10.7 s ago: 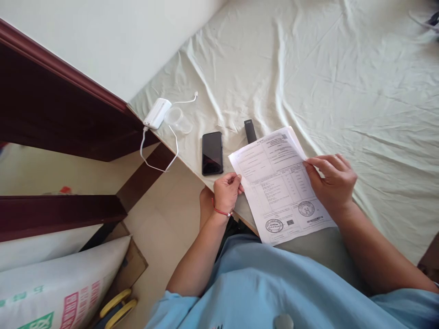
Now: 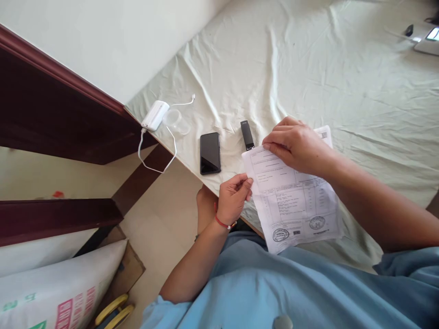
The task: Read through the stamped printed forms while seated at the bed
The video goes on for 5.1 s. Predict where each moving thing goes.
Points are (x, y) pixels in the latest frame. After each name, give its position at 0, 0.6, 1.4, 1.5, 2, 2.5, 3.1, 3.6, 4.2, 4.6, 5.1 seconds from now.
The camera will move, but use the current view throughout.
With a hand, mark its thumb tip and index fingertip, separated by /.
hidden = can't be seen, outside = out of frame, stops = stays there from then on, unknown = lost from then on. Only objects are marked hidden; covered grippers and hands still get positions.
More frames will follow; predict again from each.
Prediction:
stamped printed paper forms: (293, 189) (294, 198) (294, 196) (294, 196) (291, 187) (291, 187) (292, 191) (296, 200) stops
left hand: (256, 178)/(254, 180) (256, 171)/(253, 176) (247, 162)/(249, 168) (248, 162)/(249, 167) (246, 157)/(246, 160) (246, 157)/(247, 159) (247, 158)/(249, 162) (244, 168)/(248, 174) (220, 152)/(199, 142) (219, 151)/(202, 144) (216, 163)/(196, 154)
right hand: (266, 143)/(262, 151) (261, 151)/(261, 158) (256, 152)/(257, 158) (258, 151)/(258, 157) (257, 144)/(258, 150) (263, 142)/(243, 144) (266, 137)/(253, 135) (270, 152)/(269, 157) stops

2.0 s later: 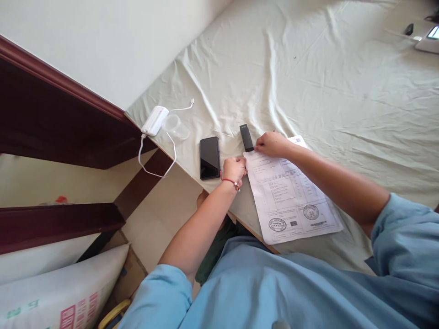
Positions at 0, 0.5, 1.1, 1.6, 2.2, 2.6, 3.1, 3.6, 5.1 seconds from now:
stamped printed paper forms: (292, 190) (292, 190) (293, 193) (296, 204) stops
left hand: (246, 161)/(245, 164) (245, 160)/(247, 162) (246, 161)/(248, 165) (243, 172)/(248, 177) (219, 156)/(198, 146) (219, 155)/(201, 148) (216, 166)/(196, 158) (202, 162)/(202, 157) (207, 169)/(207, 169)
right hand: (256, 147)/(257, 153) (262, 145)/(242, 148) (265, 140)/(252, 138) (269, 154)/(268, 160) stops

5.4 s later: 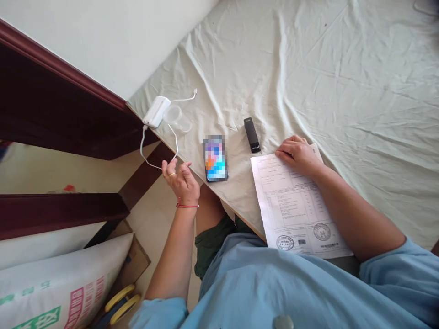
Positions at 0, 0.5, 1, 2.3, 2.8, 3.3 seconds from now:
stamped printed paper forms: (299, 203) (299, 203) (299, 203) (299, 203) (297, 193) (294, 197)
left hand: (182, 168)/(191, 163) (203, 173)/(204, 161) (209, 172)/(209, 163) (228, 198)/(227, 185) (259, 189)/(259, 195) (263, 190)/(259, 198)
right hand: (277, 152)/(277, 159) (277, 151)/(276, 159) (277, 152)/(276, 159) (277, 150)/(278, 158) (275, 141)/(276, 149) (272, 146)/(269, 151)

